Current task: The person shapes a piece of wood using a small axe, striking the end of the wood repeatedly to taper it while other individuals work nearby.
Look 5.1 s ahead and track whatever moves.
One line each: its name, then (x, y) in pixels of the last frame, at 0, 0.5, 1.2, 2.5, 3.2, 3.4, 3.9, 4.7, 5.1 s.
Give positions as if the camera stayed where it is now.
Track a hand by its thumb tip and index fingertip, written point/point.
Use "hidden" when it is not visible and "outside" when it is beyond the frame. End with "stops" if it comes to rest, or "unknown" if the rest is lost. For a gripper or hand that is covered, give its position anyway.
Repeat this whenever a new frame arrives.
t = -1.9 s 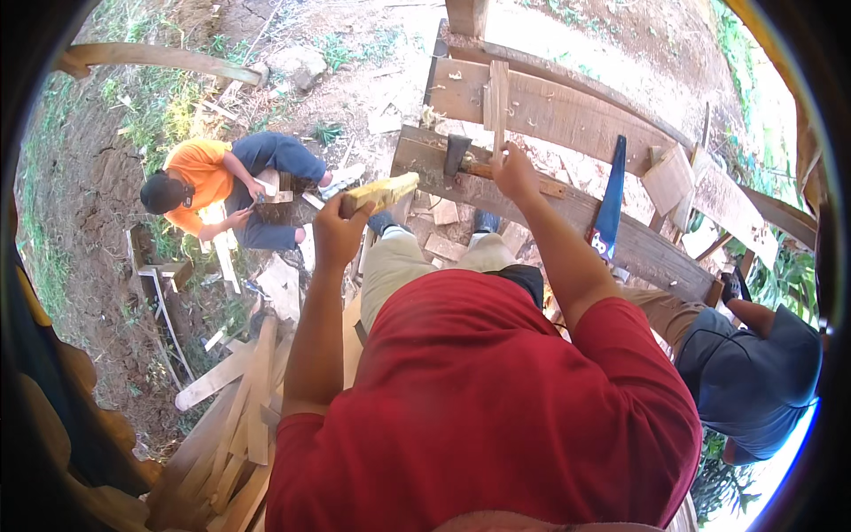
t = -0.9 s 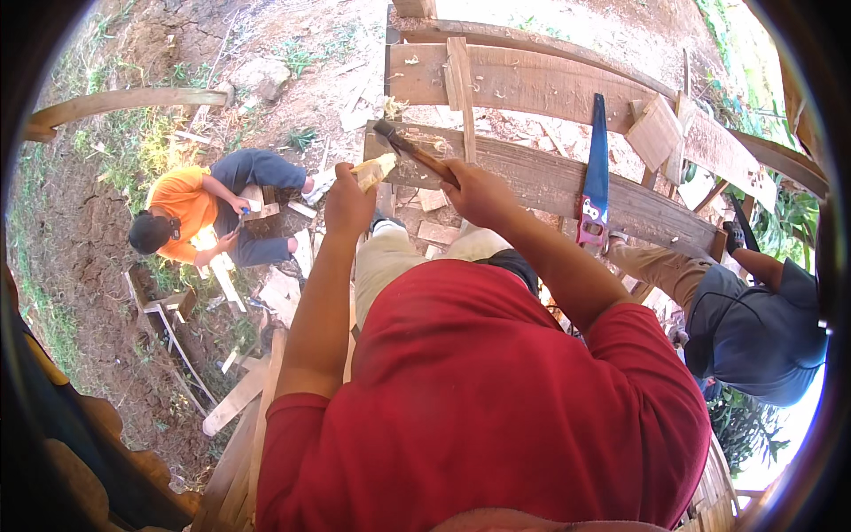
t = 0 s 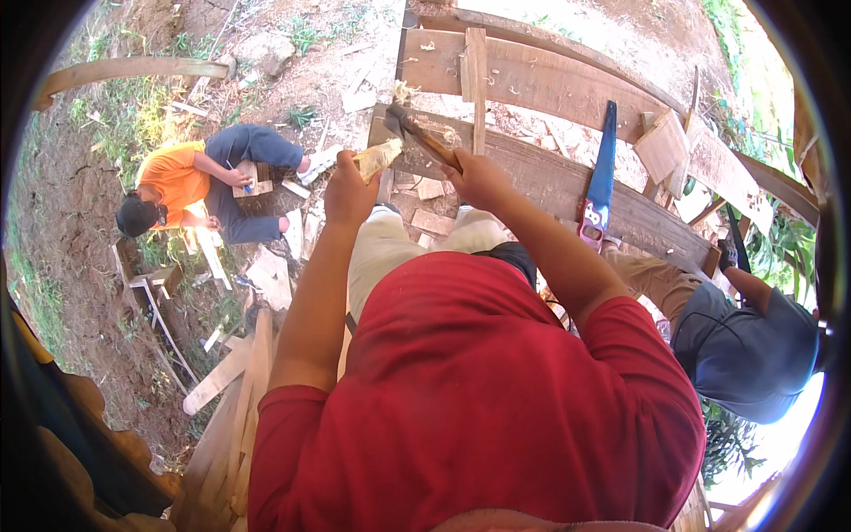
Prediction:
small axe with wooden handle: (432, 146) (432, 157) (411, 156) (408, 152) (412, 151) (417, 153) (431, 154) (419, 148) (418, 150)
right hand: (445, 171)/(457, 168) (449, 177)/(459, 175) (427, 182)/(442, 179) (429, 178)/(442, 173) (430, 177)/(440, 172) (435, 177)/(445, 172) (445, 175)/(458, 173) (435, 175)/(447, 168) (435, 177)/(445, 169)

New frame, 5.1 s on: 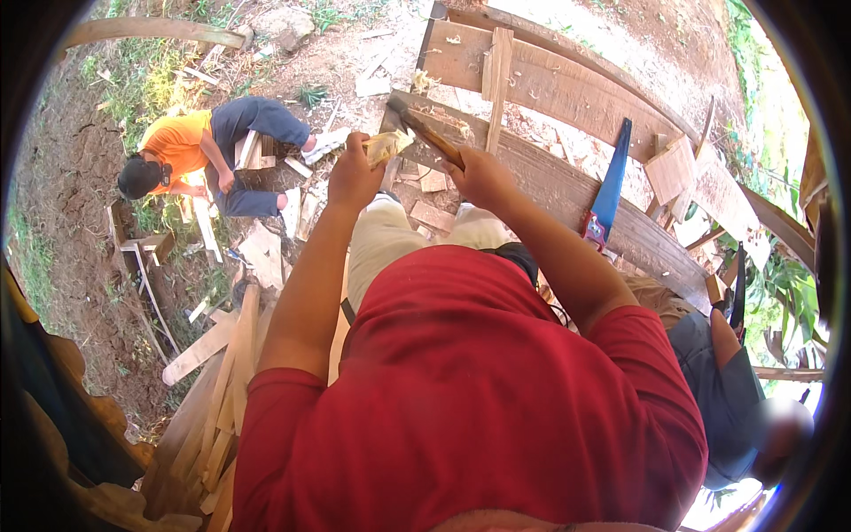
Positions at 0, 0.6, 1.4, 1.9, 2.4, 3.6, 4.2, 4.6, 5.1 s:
small axe with wooden handle: (432, 137) (450, 128) (430, 144) (427, 140) (420, 130) (431, 136) (442, 133) (432, 126) (440, 137)

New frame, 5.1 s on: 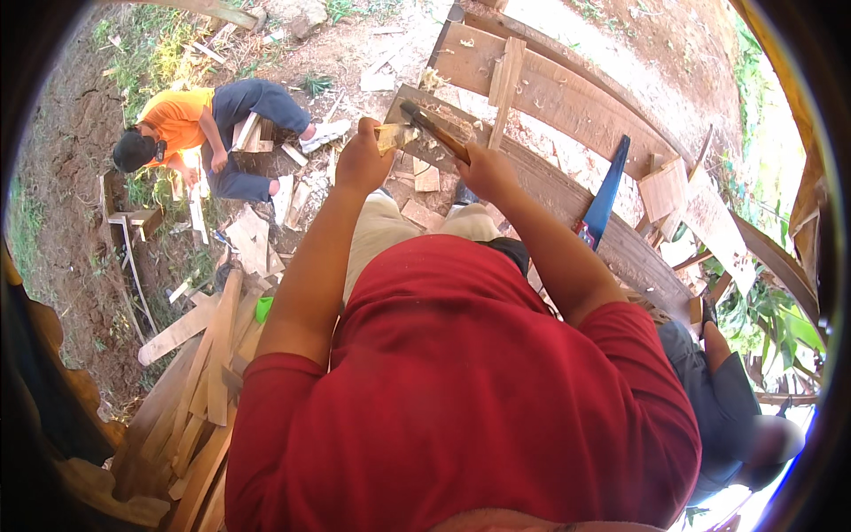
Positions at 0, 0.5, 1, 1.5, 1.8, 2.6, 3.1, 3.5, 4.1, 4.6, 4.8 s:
small axe with wooden handle: (443, 136) (439, 134) (443, 127) (446, 134) (452, 126) (451, 122) (443, 132) (434, 139) (456, 123) (448, 128) (449, 126)

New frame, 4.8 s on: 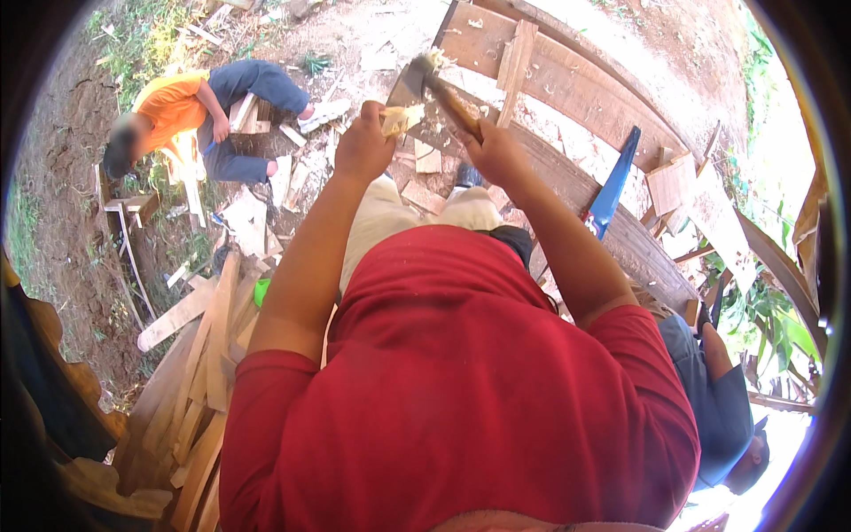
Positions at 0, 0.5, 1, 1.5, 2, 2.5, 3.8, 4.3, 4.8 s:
small axe with wooden handle: (455, 108) (453, 113) (451, 99) (442, 125) (454, 107) (451, 122) (446, 108) (448, 123) (453, 126)

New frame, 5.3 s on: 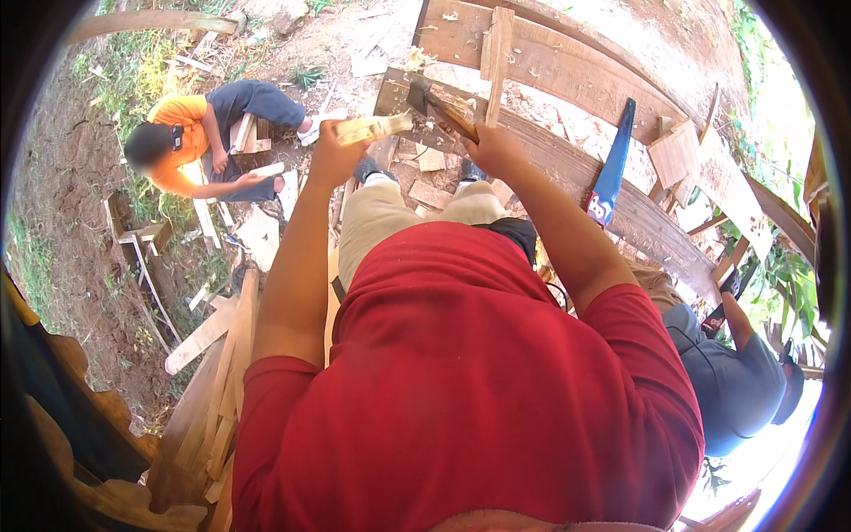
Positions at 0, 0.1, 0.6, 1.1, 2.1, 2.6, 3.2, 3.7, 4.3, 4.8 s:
small axe with wooden handle: (452, 117) (457, 117) (469, 90) (464, 87) (448, 85) (453, 122) (425, 111) (424, 108) (420, 106) (427, 117)
short pale piece of wood: (370, 129) (365, 131) (368, 156) (373, 170) (407, 182) (383, 113) (377, 110) stops
left hand: (367, 141)/(343, 121) (357, 145)/(335, 132) (341, 189)/(321, 156) (348, 209)/(327, 166) (369, 194)/(364, 178) (372, 126)/(365, 113) (366, 124)/(353, 112) stops
right hand: (464, 140)/(477, 139) (463, 139)/(474, 143) (453, 145)/(468, 131) (452, 163)/(464, 119) (446, 141)/(462, 120) (462, 151)/(478, 147) (432, 144)/(446, 142) (434, 137)/(448, 135) (432, 137)/(447, 132) (436, 147)/(449, 146)

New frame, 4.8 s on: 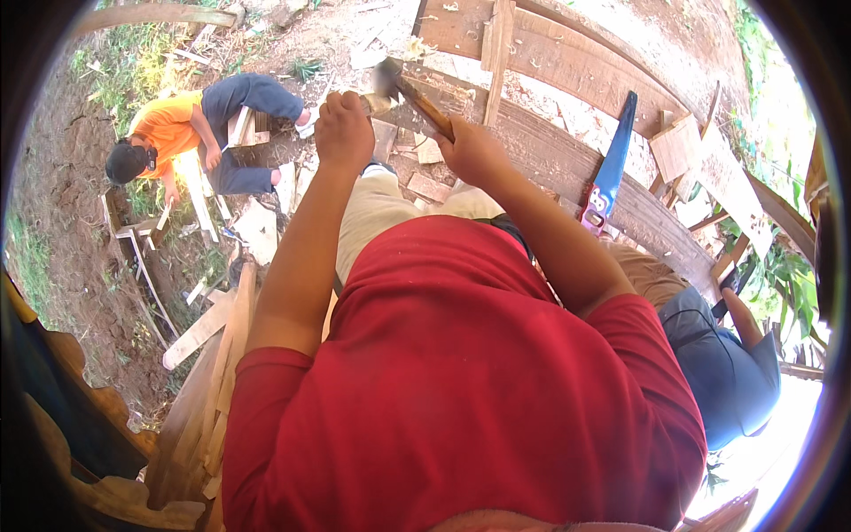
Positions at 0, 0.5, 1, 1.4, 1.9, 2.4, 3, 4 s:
small axe with wooden handle: (425, 108) (426, 104) (417, 90) (420, 110) (423, 103) (433, 109) (423, 104) (421, 118)

